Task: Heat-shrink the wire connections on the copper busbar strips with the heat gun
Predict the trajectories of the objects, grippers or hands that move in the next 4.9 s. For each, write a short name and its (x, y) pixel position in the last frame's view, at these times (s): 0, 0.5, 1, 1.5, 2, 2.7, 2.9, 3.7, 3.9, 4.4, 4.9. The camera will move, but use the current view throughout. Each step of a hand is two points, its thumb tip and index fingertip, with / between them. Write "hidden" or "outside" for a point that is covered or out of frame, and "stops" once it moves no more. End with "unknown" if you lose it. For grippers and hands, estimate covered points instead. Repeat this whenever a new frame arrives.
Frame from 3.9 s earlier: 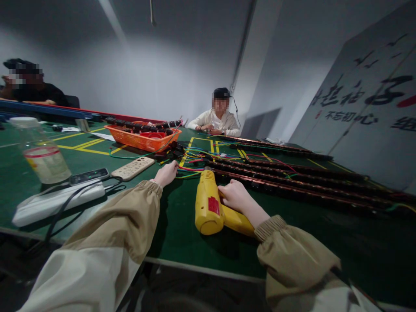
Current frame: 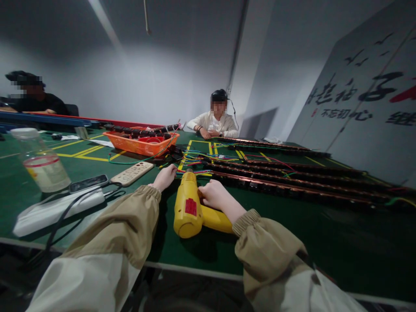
yellow heat gun: (190, 207) (180, 206) (207, 204) (209, 207) (186, 205) (206, 204) (208, 205) (188, 199) (175, 197) (183, 196) (210, 199)
left hand: (176, 169)/(178, 171) (177, 170)/(178, 172) (176, 169)/(179, 172) (176, 169)/(178, 171) (176, 169)/(179, 171) (177, 173)/(177, 175) (173, 173)/(174, 175) (172, 160)/(169, 158) (172, 160)/(170, 159) stops
right hand: (199, 201)/(201, 194) (191, 200)/(193, 193) (215, 201)/(217, 195) (216, 202)/(217, 195) (196, 199)/(198, 193) (213, 200)/(215, 194) (217, 201)/(218, 195) (197, 195)/(200, 189) (185, 193)/(188, 186) (194, 192)/(196, 186) (218, 196)/(220, 190)

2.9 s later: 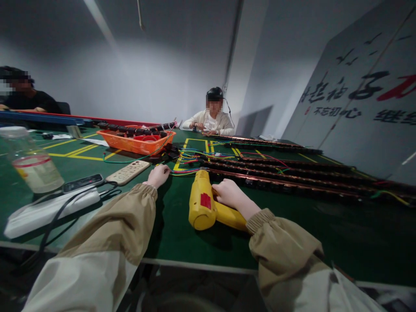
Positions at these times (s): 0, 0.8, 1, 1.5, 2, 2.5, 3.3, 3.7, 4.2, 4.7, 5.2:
yellow heat gun: (204, 202) (184, 197) (172, 195) (179, 194) (207, 196) (205, 195) (178, 195) (172, 195) (199, 197) (216, 198) (199, 199)
left hand: (170, 171)/(171, 173) (168, 159)/(165, 156) (168, 159)/(166, 157) (167, 160)/(167, 157) (169, 160)/(168, 158) (170, 161)/(170, 161) (171, 158)/(170, 160) (164, 156)/(166, 156) (169, 157)/(168, 159) stops
right hand: (213, 198)/(215, 192) (194, 193)/(196, 187) (182, 191)/(185, 184) (190, 190)/(193, 184) (215, 193)/(216, 187) (211, 192)/(213, 188) (183, 189)/(185, 182) (180, 188)/(182, 182) (204, 191)/(205, 185) (219, 192)/(221, 187) (203, 192)/(205, 186)

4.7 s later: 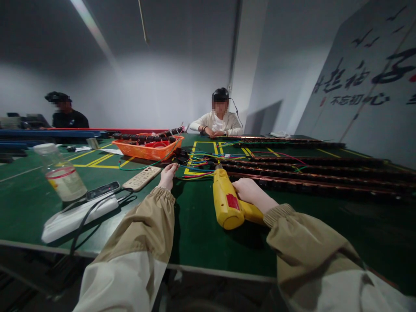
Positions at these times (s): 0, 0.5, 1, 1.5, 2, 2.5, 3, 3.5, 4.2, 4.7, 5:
yellow heat gun: (229, 201) (211, 202) (184, 199) (189, 201) (216, 202) (217, 202) (201, 200) (186, 198) (233, 218) (244, 220) (244, 220)
copper busbar strip with colored wires: (289, 185) (290, 184) (290, 184) (290, 184) (292, 185) (293, 186) (291, 183) (292, 185) (276, 186) (272, 172) (279, 171)
right hand: (231, 195)/(233, 190) (215, 195)/(216, 189) (191, 192)/(192, 185) (195, 194)/(196, 188) (219, 196)/(220, 190) (220, 196)/(221, 190) unknown

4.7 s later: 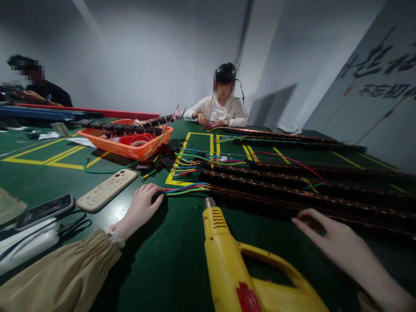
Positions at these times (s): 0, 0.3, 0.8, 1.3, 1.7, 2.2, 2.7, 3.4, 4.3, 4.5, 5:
copper busbar strip with colored wires: (281, 209) (291, 207) (298, 210) (290, 209) (293, 204) (296, 205) stops
black connector with short wires: (166, 161) (166, 161) (166, 161) (166, 161) (166, 161) (166, 161) (156, 169) (178, 215) (176, 202) (171, 196) (167, 206)
left hand: (163, 195)/(165, 193) (168, 194)/(168, 190) (168, 193)/(169, 193) (168, 190)/(169, 190) (172, 190)/(171, 191) (149, 179)/(145, 167) (148, 180)/(151, 179) (174, 199)/(175, 185) (180, 213)/(183, 195) (173, 204)/(177, 189) (171, 221)/(176, 197)

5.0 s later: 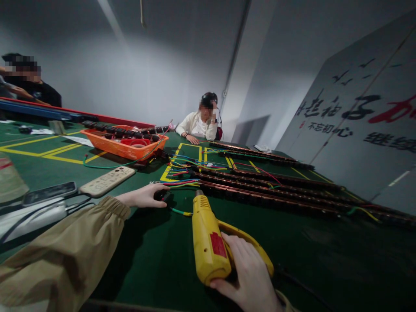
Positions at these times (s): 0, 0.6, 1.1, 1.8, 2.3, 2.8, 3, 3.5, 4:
yellow heat gun: (213, 240) (212, 241) (200, 257) (199, 257) (199, 257) (198, 263) (200, 260) (216, 249) (219, 244)
left hand: (166, 205)/(171, 189) (168, 197)/(165, 186) (173, 209)/(179, 193) (172, 192)/(173, 186) (172, 194)/(173, 195) (173, 201)/(174, 191) (173, 203)/(174, 192) (170, 203)/(174, 192) (172, 198)/(175, 188)
right hand: (208, 282)/(220, 237) (207, 288)/(220, 239) outside/(206, 248) outside/(207, 247) outside/(207, 247) outside/(206, 250) (219, 302)/(213, 251) (236, 248)/(237, 257) (239, 247)/(241, 259)

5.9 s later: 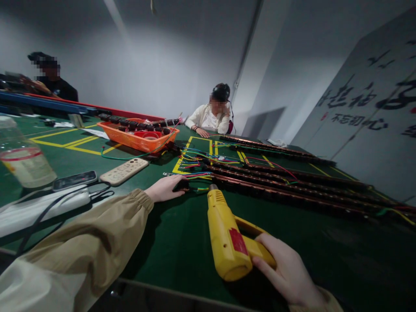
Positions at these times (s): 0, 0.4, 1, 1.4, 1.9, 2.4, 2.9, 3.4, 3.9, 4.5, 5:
yellow heat gun: (231, 237) (205, 245) (204, 247) (213, 245) (213, 245) (214, 244) (228, 234) (214, 250) (215, 249) (227, 232) (223, 236)
left hand: (184, 192)/(188, 180) (185, 190)/(189, 180) (187, 185)/(189, 180) stops
right hand: (250, 254)/(252, 246) (226, 274)/(231, 255) (223, 278)/(231, 254) (234, 270)/(240, 253) (225, 280)/(225, 237) (217, 291)/(223, 235) (230, 270)/(238, 232) (217, 307)/(226, 246) (218, 308)/(227, 245) (229, 270)/(238, 232) (222, 279)/(234, 238)

